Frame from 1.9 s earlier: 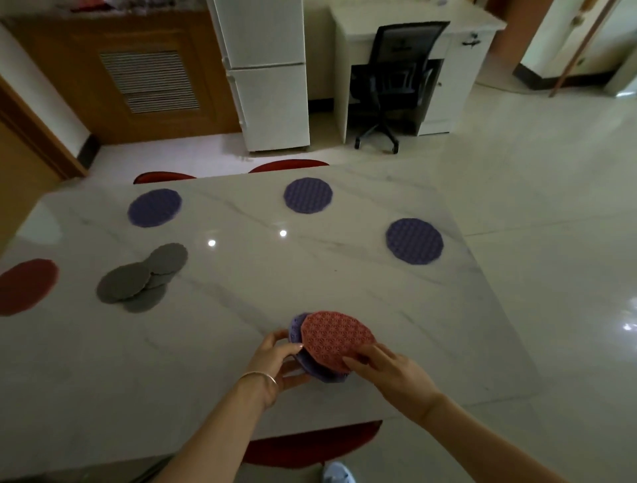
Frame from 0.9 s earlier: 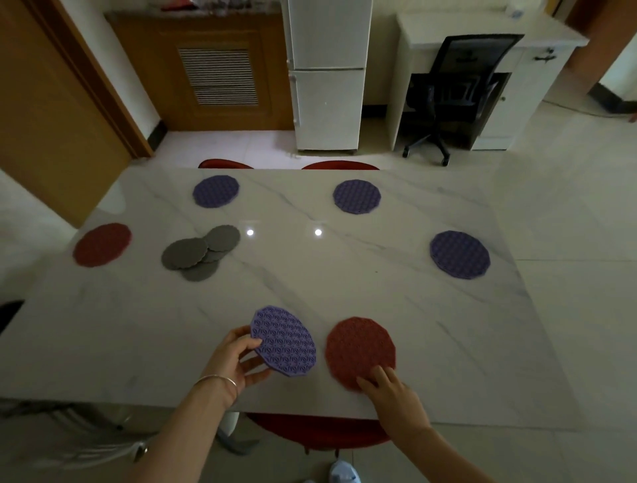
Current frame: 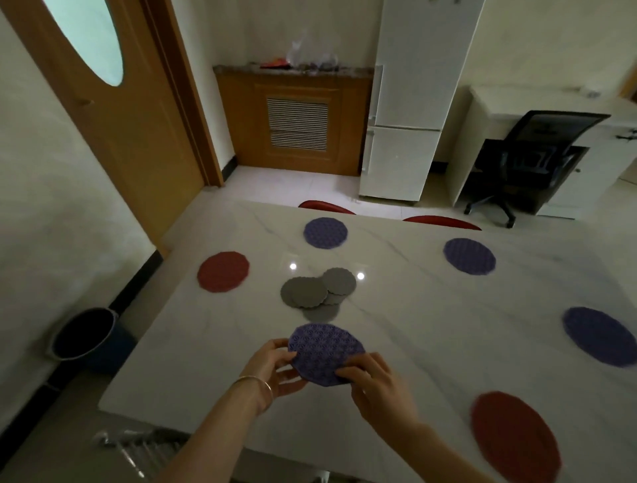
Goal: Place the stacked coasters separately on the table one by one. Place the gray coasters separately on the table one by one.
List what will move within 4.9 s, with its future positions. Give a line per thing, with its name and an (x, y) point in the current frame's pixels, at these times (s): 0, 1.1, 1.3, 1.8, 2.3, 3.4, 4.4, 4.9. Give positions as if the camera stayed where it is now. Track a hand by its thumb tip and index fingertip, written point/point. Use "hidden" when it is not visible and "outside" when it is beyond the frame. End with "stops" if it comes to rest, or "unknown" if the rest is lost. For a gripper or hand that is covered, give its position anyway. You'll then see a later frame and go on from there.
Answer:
purple patterned round mat: (326, 354) (295, 388) (294, 391) stops
gray scalloped coaster: (309, 292) (309, 292) (309, 292) (309, 292) (309, 292) (278, 311) hidden hidden
gray scalloped coaster: (293, 292) (293, 292) (293, 292) (293, 292) (293, 292) (293, 292) (268, 315) (266, 322)
left hand: (295, 358)/(296, 347) (258, 387)/(259, 374) (268, 421)/(280, 396) (259, 442)/(270, 420) (288, 320)/(288, 310) (268, 314)/(269, 312) (254, 319)/(255, 312) (256, 324)/(252, 316)
right hand: (352, 386)/(340, 377) (304, 440)/(292, 422) (299, 457)/(290, 436) (299, 450)/(292, 433) (312, 322)/(308, 303) (284, 331)/(279, 326) (272, 343)/(262, 320) (311, 295)/(309, 280)

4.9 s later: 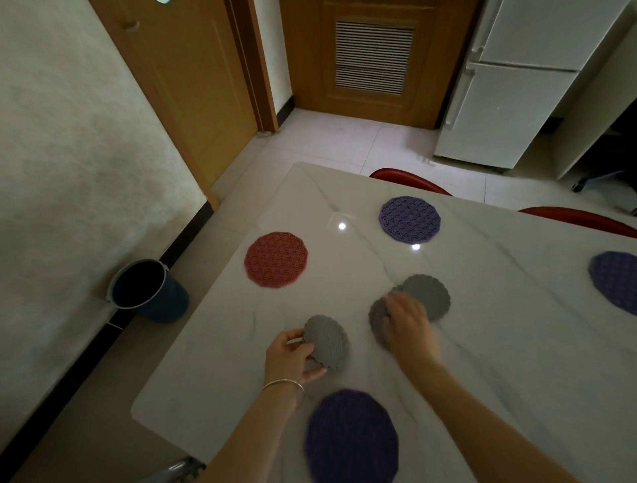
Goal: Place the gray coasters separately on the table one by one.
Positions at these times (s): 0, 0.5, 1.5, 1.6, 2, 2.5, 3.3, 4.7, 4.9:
gray scalloped coaster: (427, 296) (425, 297) (336, 336) (336, 336) (338, 341) (336, 341) hidden hidden hidden
gray scalloped coaster: (411, 312) (411, 312) (411, 312) (411, 312) (407, 306) (356, 315) hidden hidden hidden
gray scalloped coaster: (388, 329) (388, 329) (388, 329) (388, 329) (388, 329) (388, 329) (396, 323) (342, 343) (341, 343)
gray scalloped coaster: hidden hidden (378, 314) (378, 314) (378, 314) hidden hidden (391, 320) (391, 318)
left hand: (313, 349)/(309, 337) (314, 349)/(312, 339) (317, 338)/(321, 336) (322, 340)/(320, 335) (324, 341)/(320, 336) (323, 346)/(320, 336) (330, 346)/(322, 336) (328, 353)/(321, 342) (327, 352)/(320, 341)
right hand: (389, 317)/(387, 295) (417, 311)/(427, 308) (343, 382)/(329, 354) (339, 376)/(326, 358) (398, 323)/(414, 298) (365, 341)/(360, 325) (378, 346)/(395, 310) (382, 339)/(396, 304) (388, 340)/(388, 313)

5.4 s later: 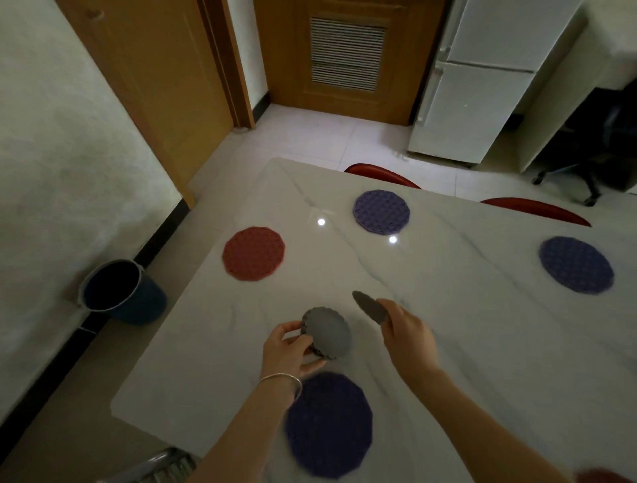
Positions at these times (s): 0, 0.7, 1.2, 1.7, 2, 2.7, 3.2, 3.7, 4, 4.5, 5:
gray scalloped coaster: (326, 332) (377, 387) (368, 414) (349, 429) (353, 430) (509, 429) outside outside outside outside outside
gray scalloped coaster: (370, 307) (449, 446) (443, 463) (430, 473) stops
left hand: (312, 340)/(307, 329) (354, 379)/(351, 364) (343, 404)/(341, 385) (323, 420)/(323, 402) (326, 424)/(326, 404) (478, 421)/(477, 394) outside outside outside outside outside
right hand: (387, 318)/(380, 302) outside/(458, 453) outside/(437, 468) outside outside/(419, 477) (508, 456)/(500, 438) outside outside outside outside outside

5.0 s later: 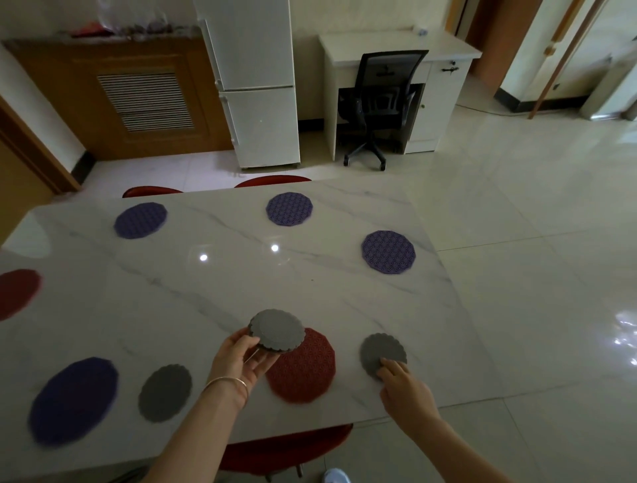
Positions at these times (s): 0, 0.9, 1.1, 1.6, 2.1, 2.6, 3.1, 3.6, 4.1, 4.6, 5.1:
gray scalloped coaster: hidden hidden hidden hidden hidden hidden hidden hidden (383, 209) (388, 213) (369, 200)
gray scalloped coaster: (277, 329) (368, 238) (396, 215) (430, 213) (386, 212) (380, 206) (364, 208) (355, 195) (368, 199) (371, 209) (370, 206)
left hand: (259, 340)/(258, 329) (359, 245)/(354, 234) (399, 218)/(388, 214) (438, 218)/(427, 211) (395, 217)/(381, 211) (392, 204)/(379, 205) (377, 211)/(361, 217) (367, 206)/(360, 205) (393, 217)/(387, 215) (399, 221)/(393, 218) (380, 204)/(367, 211)
right hand: (384, 383)/(377, 368) (376, 251)/(371, 241) (415, 220)/(407, 221) (459, 201)/(450, 207) (414, 205)/(407, 207) (407, 190)/(401, 194) (393, 190)/(385, 194) (371, 175)/(367, 180) (386, 192)/(382, 190) (391, 201)/(383, 209) (378, 178)/(367, 180)

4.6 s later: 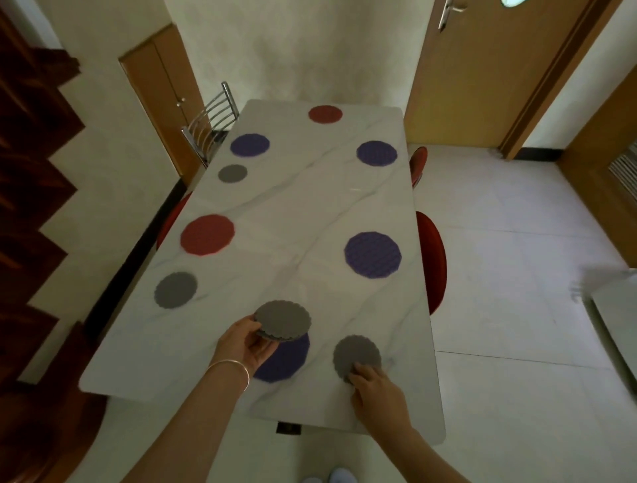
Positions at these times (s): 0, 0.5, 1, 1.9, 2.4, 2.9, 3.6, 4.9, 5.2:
gray scalloped coaster: hidden hidden hidden hidden hidden (365, 213) (395, 242) (382, 114) (374, 94)
gray scalloped coaster: (283, 320) (312, 302) (405, 232) (410, 177) (360, 151) (365, 180) (374, 205) stops
left hand: (264, 327)/(268, 318) (292, 306)/(297, 295) (387, 232)/(386, 225) (403, 184)/(399, 178) (355, 157)/(353, 152) (372, 221)/(370, 217) (406, 252)/(406, 248) (381, 123)/(380, 117) (374, 102)/(372, 96)
right hand: (353, 386)/(345, 370) (355, 333)/(354, 314) (405, 253)/(405, 237) (431, 179)/(423, 171) (380, 143)/(375, 142) (374, 163)/(370, 169) (392, 199)/(382, 206) (399, 111)/(385, 107) (389, 88)/(379, 86)

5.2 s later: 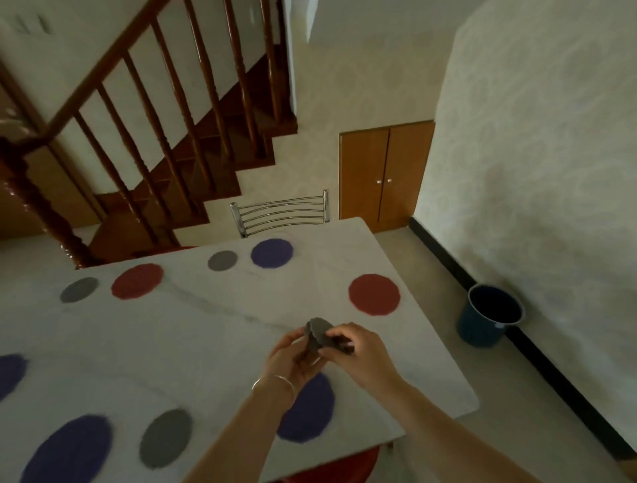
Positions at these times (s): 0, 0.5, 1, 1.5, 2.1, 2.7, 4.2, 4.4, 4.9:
gray scalloped coaster: hidden (368, 343) (296, 394) (307, 399) (402, 287) (411, 230) (357, 239) (357, 242) (352, 248)
gray scalloped coaster: (326, 335) (388, 328) (375, 376) (378, 381) (374, 377) stops
left hand: (307, 343)/(311, 334) (349, 351)/(351, 341) (277, 409)/(280, 396) (288, 412)/(288, 403) (387, 296)/(385, 289) (403, 249)/(399, 245) (365, 238)/(363, 243) (367, 240)/(364, 246) (374, 248)/(357, 249)
right hand: (321, 351)/(325, 333) (402, 331)/(400, 333) (384, 393)/(378, 386) (395, 407)/(377, 383) (423, 299)/(411, 278) (423, 233)/(419, 231) (364, 237)/(367, 235) (367, 240)/(368, 238) (362, 242)/(357, 247)

